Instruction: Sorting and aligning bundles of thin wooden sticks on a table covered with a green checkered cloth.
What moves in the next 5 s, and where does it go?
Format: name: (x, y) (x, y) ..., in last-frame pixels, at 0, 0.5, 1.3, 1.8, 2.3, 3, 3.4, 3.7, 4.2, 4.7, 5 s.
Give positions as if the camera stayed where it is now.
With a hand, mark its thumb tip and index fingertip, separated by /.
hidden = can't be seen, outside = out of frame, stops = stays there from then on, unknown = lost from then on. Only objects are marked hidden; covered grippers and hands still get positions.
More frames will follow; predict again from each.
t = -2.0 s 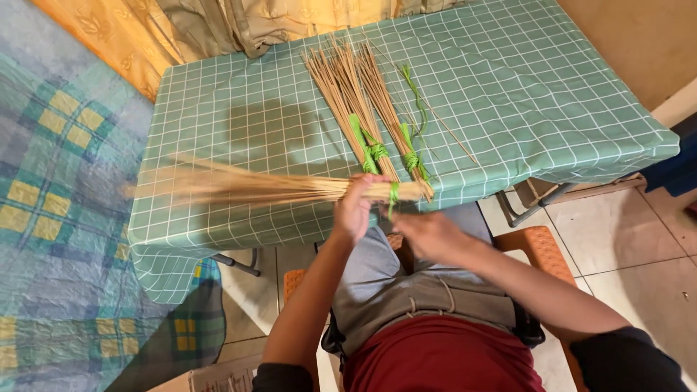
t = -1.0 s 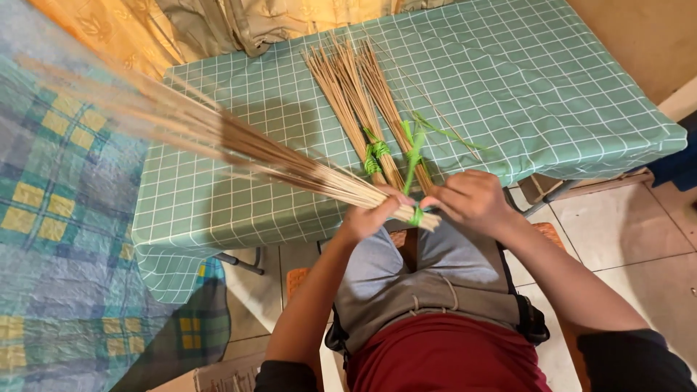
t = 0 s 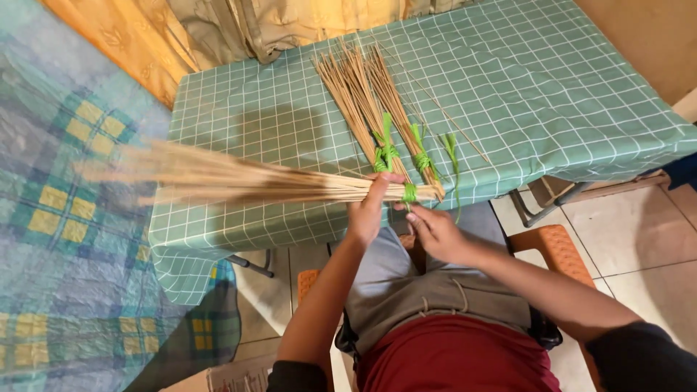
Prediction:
long bundle of thin wooden sticks: (278, 183) (262, 171) (260, 189) (286, 170) (302, 167) (252, 187) (237, 195) (285, 168) (269, 200) (288, 210) (297, 207)
green plastic string: (409, 194) (414, 204) (408, 192) (422, 212) (427, 222) (404, 192) (398, 192) (426, 217) (412, 191) (421, 191) (418, 189)
left hand: (386, 178)/(398, 181) (403, 192)/(411, 188) (393, 180)/(399, 176) (410, 199)/(417, 196) (415, 210)/(423, 204) (387, 180)/(389, 172) (384, 180)/(389, 172) (410, 202)/(417, 196) (389, 180)/(393, 170) (398, 183)/(401, 175) (395, 183)/(399, 174)
right hand: (410, 220)/(399, 216) (423, 199)/(431, 201) (426, 205)/(425, 208) (442, 182)/(444, 180) (428, 189)/(431, 183) (413, 220)/(416, 220) (421, 215)/(420, 214) (435, 200)/(433, 199) (421, 212)/(419, 210) (422, 206)/(431, 205) (422, 195)/(438, 172)

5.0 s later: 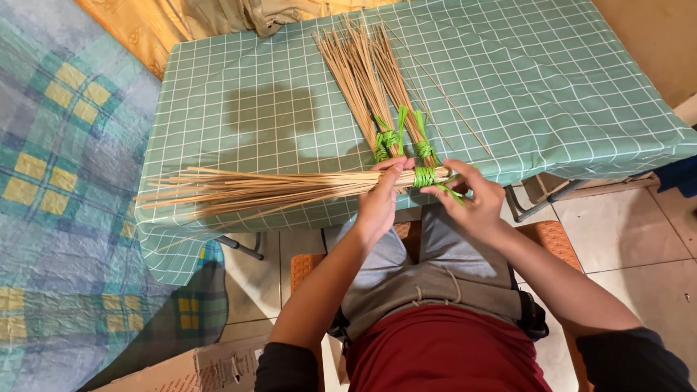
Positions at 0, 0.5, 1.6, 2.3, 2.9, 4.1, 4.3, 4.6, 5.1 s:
long bundle of thin wooden sticks: (296, 188) (289, 186) (304, 160) (311, 163) (311, 157) (267, 189) (259, 172) (286, 145) (279, 180)
green plastic string: (424, 176) (417, 174) (434, 200) (438, 203) (442, 205) (416, 175) (426, 219) (443, 209) (411, 166)
left hand: (400, 169)/(403, 160) (393, 165)/(396, 156) (420, 184)/(424, 175) (425, 183)/(424, 172) (428, 187)/(428, 176) (399, 161)/(403, 160) (416, 179)/(415, 177) (433, 197)/(432, 191) (383, 154)/(387, 151)
right hand: (427, 183)/(446, 160) (430, 181)/(436, 176) (460, 158)/(488, 127) (454, 161)/(462, 157) (447, 178)/(471, 124) (404, 256)/(392, 217) (432, 230)/(423, 180) (476, 149)/(526, 96) (426, 187)/(442, 165)

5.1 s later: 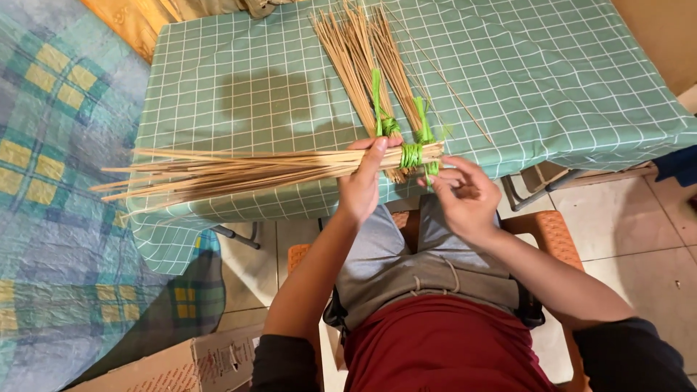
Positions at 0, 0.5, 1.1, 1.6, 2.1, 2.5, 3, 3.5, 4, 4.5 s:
long bundle of thin wooden sticks: (274, 169) (261, 167) (268, 158) (284, 129) (280, 124) (248, 170) (233, 165) (258, 148) (278, 122) (325, 83)
green plastic string: (412, 156) (409, 178) (425, 176) (425, 193) (422, 200) (422, 180) (427, 172) (412, 172) (413, 185) (431, 207)
left hand: (383, 143)/(386, 140) (403, 153)/(404, 149) (413, 161)/(411, 157) (414, 168)/(413, 162) (415, 170)/(408, 173) (426, 174)/(415, 171) (424, 170)/(413, 172) (396, 164)/(386, 158) (396, 166)/(380, 155) (423, 179)/(416, 160)
right hand: (427, 178)/(443, 155) (416, 183)/(425, 176) (430, 165)/(429, 159) (424, 177)/(426, 158) (417, 189)/(413, 181) (433, 174)/(432, 163) (422, 168)/(420, 158) (432, 166)/(428, 166) (449, 191)/(444, 193) (409, 200)/(409, 152)

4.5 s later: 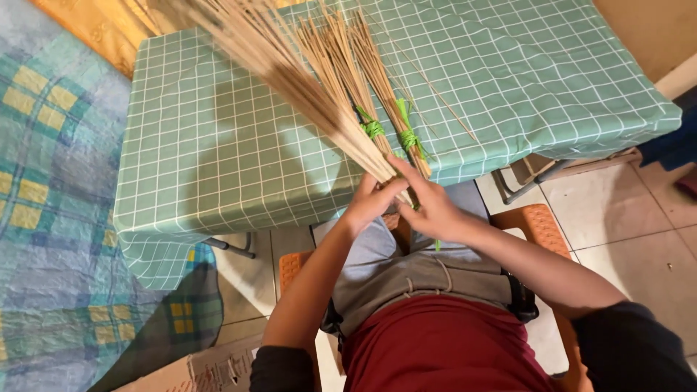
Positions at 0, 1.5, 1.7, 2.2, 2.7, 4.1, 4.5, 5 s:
long bundle of thin wooden sticks: (305, 93) (422, 82) stops
bundle of thin wooden sticks: (329, 78) (329, 78) (329, 78) (290, 118) (286, 153) (282, 175) (285, 170) (285, 168)
green plastic string: (419, 209) (456, 145) stops
green plastic string: (364, 148) (364, 148) (364, 148) (362, 178) (366, 166) (379, 159) stops
left hand: (409, 182)/(402, 163) (344, 140)/(350, 132) (342, 140)/(348, 134) (354, 140)/(352, 147) (360, 146)/(352, 153) (352, 145)/(368, 150) (351, 146)/(368, 153) (343, 141)/(366, 151)
right hand: (397, 204)/(393, 156) (376, 165)/(391, 143) (369, 162)/(387, 155) (376, 194)/(388, 185) (379, 172)/(379, 163) (390, 164)/(395, 167) (383, 171)/(393, 170) (376, 174)/(390, 173)

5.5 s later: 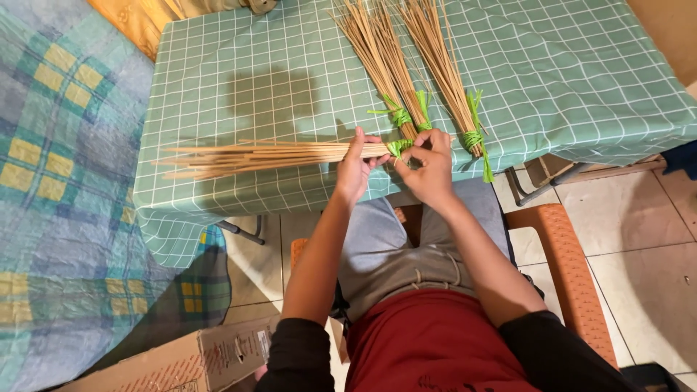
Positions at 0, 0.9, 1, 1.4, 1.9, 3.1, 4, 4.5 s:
bundle of thin wooden sticks: (305, 154) (316, 160) (316, 159) (322, 156) stops
green plastic string: (397, 147) (404, 150) (405, 148) (400, 139) (397, 139) (397, 144) (591, 12) (504, 41)
left hand: (357, 129)/(380, 139) (365, 134)/(380, 139) (365, 134)/(380, 140) (358, 129)/(373, 134) (358, 128)/(372, 133) (357, 134)/(373, 139) (350, 135)/(362, 143) (351, 133)/(363, 141)
right hand: (393, 160)/(407, 165) (407, 157)/(416, 163) (407, 155)/(417, 160) (394, 144)/(411, 155) (387, 145)/(409, 147) (390, 145)/(403, 142) outside (500, 63)/(497, 70)

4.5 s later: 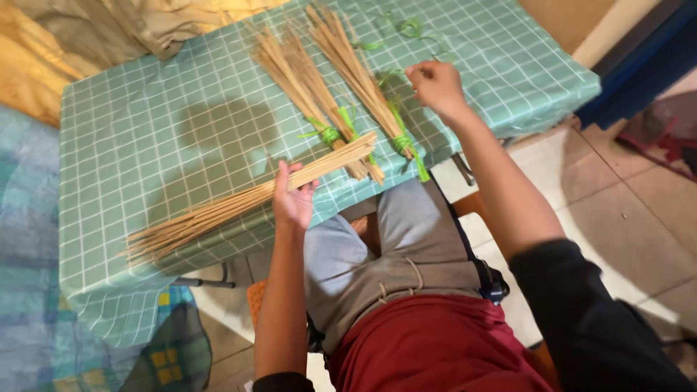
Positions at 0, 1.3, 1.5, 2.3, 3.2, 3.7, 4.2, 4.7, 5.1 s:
bundle of thin wooden sticks: (256, 196) (270, 136) (286, 128) stops
bundle of thin wooden sticks: (307, 105) (307, 105) (310, 108) (321, 96) (247, 175) (251, 178) (265, 174) (267, 173) (250, 172)
green plastic string: (329, 135) (329, 135) (329, 136) (328, 107) (319, 154) (321, 150) (319, 150) (356, 130) (416, 96)
left hand: (282, 163)/(297, 168) (304, 152)/(310, 163) (304, 145)/(301, 151) (273, 142)/(281, 142) (291, 151)/(297, 152) (276, 151)/(294, 151) (270, 156)/(294, 154) (273, 156)/(297, 153) (264, 151)/(284, 155)
right hand: (406, 69)/(407, 74) (320, 180)/(328, 185) (341, 169)/(357, 168) (331, 126)/(343, 143) (316, 166)/(326, 152) (332, 168)/(331, 167) (309, 166)/(320, 154) (333, 145)/(348, 140) (395, 93)/(407, 89)

